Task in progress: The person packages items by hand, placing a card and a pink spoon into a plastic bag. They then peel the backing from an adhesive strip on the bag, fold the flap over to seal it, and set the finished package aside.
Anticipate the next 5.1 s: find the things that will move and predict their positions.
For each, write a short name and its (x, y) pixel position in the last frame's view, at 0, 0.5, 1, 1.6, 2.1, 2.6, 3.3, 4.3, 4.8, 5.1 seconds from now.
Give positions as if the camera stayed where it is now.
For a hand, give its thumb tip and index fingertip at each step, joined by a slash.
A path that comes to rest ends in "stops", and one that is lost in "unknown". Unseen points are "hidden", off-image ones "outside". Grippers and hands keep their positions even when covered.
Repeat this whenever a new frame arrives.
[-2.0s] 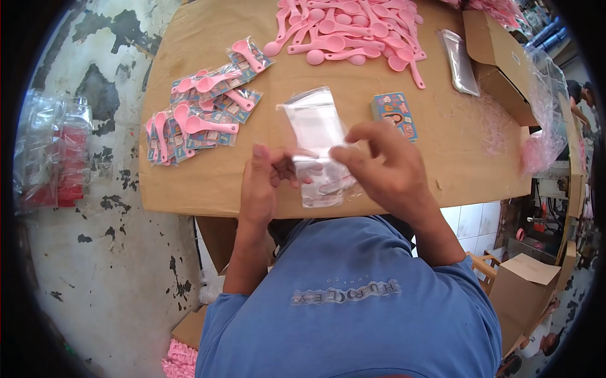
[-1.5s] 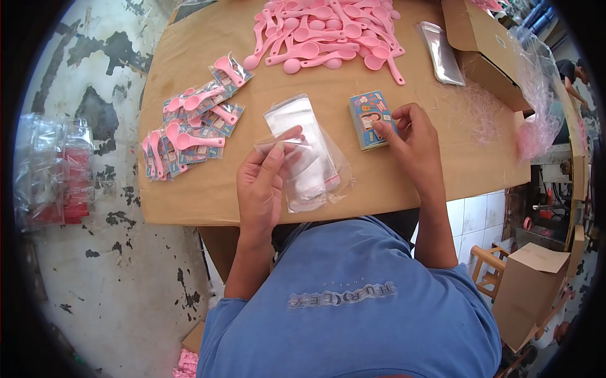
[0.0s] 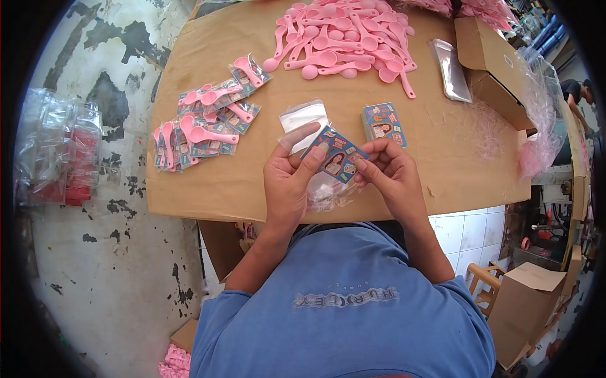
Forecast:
clear plastic bag: (315, 163) (316, 152) (300, 174) (298, 158) (266, 167) (232, 170) (297, 164) (282, 162) (320, 183) (367, 173)
blue illustrated card: (336, 156) (323, 152) (301, 175) (292, 156) (262, 166) (229, 170) (289, 166) (277, 163) (311, 178) (339, 161)
pink plastic spoon: (402, 77) (402, 77) (402, 77) (402, 77) (401, 72) (365, 122) (297, 160) (273, 148) (314, 161) (342, 157)
left hand: (321, 149)/(317, 125) (327, 155)/(324, 127) (277, 148)/(277, 116) (279, 131)/(279, 107) (242, 149)/(242, 121) (200, 157)/(207, 131) (256, 142)/(278, 114) (261, 136)/(279, 121) (300, 140)/(329, 127) (309, 157)/(314, 125)
right hand: (360, 161)/(358, 152) (345, 156)/(342, 148) (316, 180)/(325, 172) (341, 182)/(339, 175) (405, 85)/(413, 82) (382, 140)/(381, 136) (336, 181)/(338, 166) (341, 199)/(335, 195) (337, 184)/(318, 174) (347, 168)/(347, 143)

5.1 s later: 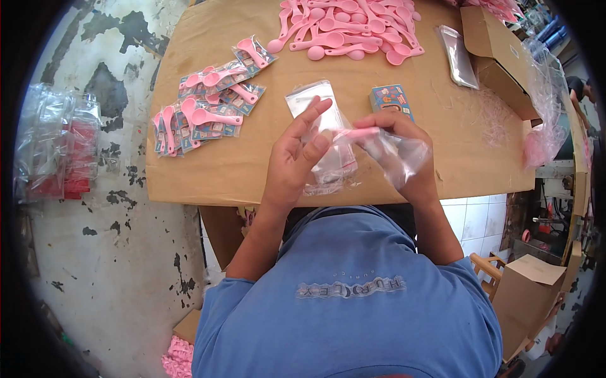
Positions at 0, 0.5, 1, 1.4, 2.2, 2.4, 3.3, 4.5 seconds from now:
clear plastic bag: (381, 151) (328, 153) (348, 161) (361, 158) (347, 165) (350, 168) (341, 146) (354, 137)
blue illustrated card: (352, 138) (328, 160) (348, 171) (358, 171) (345, 179) (347, 182) (338, 149) (354, 136)
pink plastic spoon: (355, 134) (331, 189) hidden hidden hidden hidden hidden hidden
thin adhesive backing strip: hidden hidden hidden hidden hidden (367, 115) (538, 138) (436, 121)
left hand: (321, 133)/(324, 103) (329, 139)/(333, 113) (354, 154)/(342, 106) (362, 161)/(355, 114) (350, 165)/(346, 116) (353, 171)/(349, 123) (329, 136)/(327, 120) (351, 120)/(351, 111)
right hand: (359, 146)/(360, 121) (352, 136)/(359, 123) (361, 118)/(361, 104) (384, 112)/(387, 104) (365, 124)/(365, 113) (374, 117)/(374, 112) (548, 132)/(550, 133) (376, 119)/(375, 114)

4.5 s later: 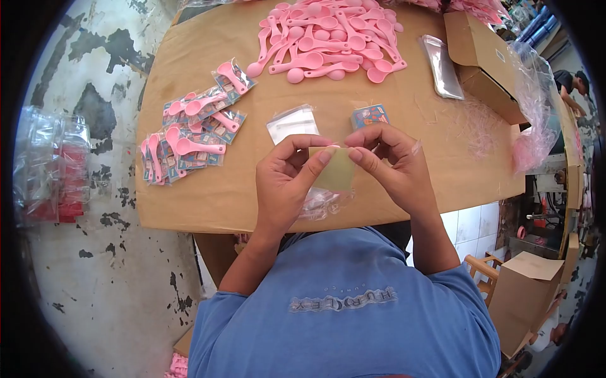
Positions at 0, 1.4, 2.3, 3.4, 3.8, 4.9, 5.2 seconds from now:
clear plastic bag: (332, 170) (338, 176) (214, 117) (222, 100) stops
blue illustrated card: (332, 169) (339, 175) (212, 120) (223, 102) stops
pink plastic spoon: hidden hidden (215, 120) (221, 99) stops
left hand: (328, 153)/(329, 143) (308, 171)/(310, 163) (212, 128)/(203, 110) (325, 144)/(330, 110) (418, 247)/(432, 205) (395, 247)/(414, 228) (391, 246)/(409, 228)
right hand: (354, 150)/(353, 144) (359, 163)/(367, 139) (485, 186)/(474, 156) (514, 148)/(479, 172) (444, 109)/(422, 100) (364, 97)/(368, 96) (392, 70)/(394, 68)

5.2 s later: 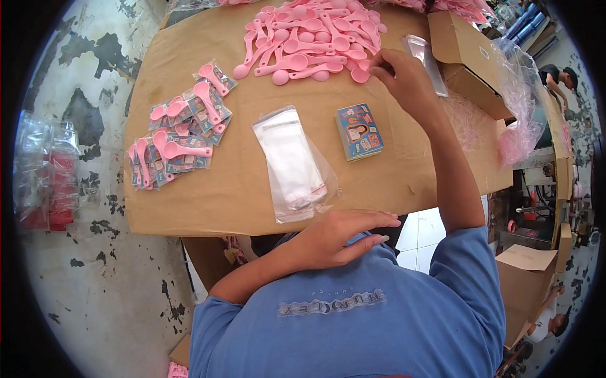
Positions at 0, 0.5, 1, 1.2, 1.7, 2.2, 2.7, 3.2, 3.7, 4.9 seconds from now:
clear plastic bag: (290, 158) (290, 158) (290, 158) (290, 158) (290, 158) (290, 158) (290, 158) (289, 158) (287, 162) (233, 160)
blue illustrated card: (360, 130) (360, 130) (360, 130) (360, 130) (360, 130) (360, 130) (360, 130) (360, 130) (378, 116) (314, 161)
thin adhesive backing strip: hidden hidden hidden hidden (398, 172) (420, 163) hidden hidden hidden hidden
left hand: (380, 241)/(397, 223) (383, 251)/(402, 232) (386, 246)/(405, 228) (387, 239)/(406, 207) (379, 215)/(371, 144) (378, 213)/(378, 152) (353, 205)/(364, 186) (281, 178)/(262, 181) (275, 174)/(260, 174) (230, 162)/(228, 150)
right hand: (375, 69)/(378, 67) (369, 100)/(347, 101) (439, 108)/(431, 101) (423, 119)/(414, 111) (418, 159)/(415, 152) (436, 156)/(435, 144) (427, 148)/(426, 136) (369, 134)/(384, 128) (374, 119)/(380, 127) (324, 173)/(321, 164)

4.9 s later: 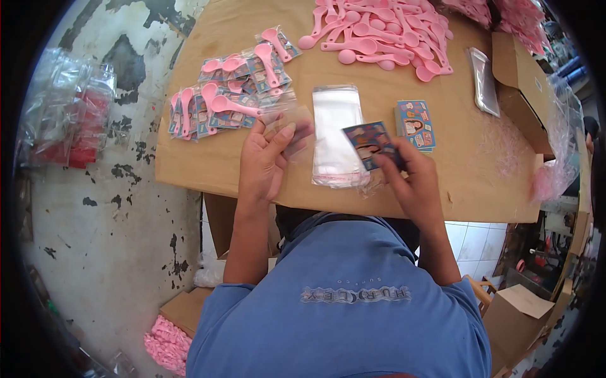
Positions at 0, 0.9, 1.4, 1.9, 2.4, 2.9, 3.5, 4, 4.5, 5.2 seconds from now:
clear plastic bag: (287, 126) (354, 141) (369, 146) (360, 133) (372, 156) (364, 147) (297, 139) (286, 116) (317, 121) (300, 112)
blue illustrated card: (372, 145) (396, 149) (385, 156) (358, 130) (369, 151) (356, 138) (291, 134) (280, 109) (305, 111) (287, 104)
pink plastic spoon: (436, 69) (436, 69) (436, 69) (436, 69) (436, 69) (436, 69) (438, 69) (447, 103) (372, 150) (365, 145)
left hand: (286, 126)/(285, 114) (350, 122)/(350, 105) (373, 137)/(373, 120) (375, 146)/(371, 124) (368, 133)/(347, 79) (367, 128)/(368, 101) (276, 114)/(290, 97) (251, 95)/(267, 72) (280, 95)/(299, 72) (263, 92)/(276, 67)
right hand: (379, 159)/(378, 150) (406, 161)/(401, 154) (397, 166)/(394, 161) (390, 144)/(390, 136) (392, 160)/(391, 154) (383, 162)/(399, 156) (449, 80)/(445, 70) (460, 130)/(461, 122) (402, 169)/(399, 158) (397, 161)/(395, 151)

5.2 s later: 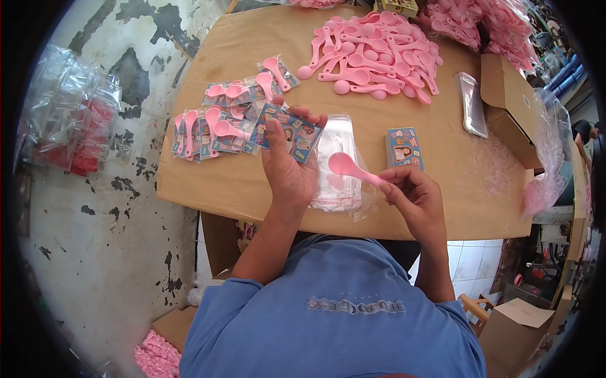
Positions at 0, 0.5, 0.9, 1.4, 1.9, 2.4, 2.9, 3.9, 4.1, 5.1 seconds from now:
clear plastic bag: (297, 141) (312, 148) (327, 152) (334, 163) (329, 168) (344, 175) (354, 178) (381, 178) (386, 183) (380, 195)
blue illustrated card: (286, 133) (299, 136) (320, 142) (331, 158) (328, 163) (335, 163) (349, 163) (375, 200) (376, 204) (374, 207)
pink plastic spoon: (356, 171) (347, 163) (339, 157) (331, 154) (325, 159) (331, 156) (342, 156) hidden hidden hidden
left hand: (265, 122)/(277, 99) (285, 124)/(297, 101) (305, 127)/(324, 109) (323, 138)/(343, 126) (330, 145)/(344, 131) (334, 142)/(351, 127) (349, 139)/(367, 129) (386, 176)/(387, 165) (388, 183)/(386, 164) (384, 194)/(383, 158)
right hand: (385, 185)/(384, 176) (379, 180)/(377, 172) (370, 183)/(371, 170) (356, 188)/(374, 176) (353, 203)/(353, 186) (420, 189)/(429, 173) (400, 184)/(394, 166) (386, 188)/(400, 154) (410, 172)/(414, 161) (444, 149)/(449, 143)

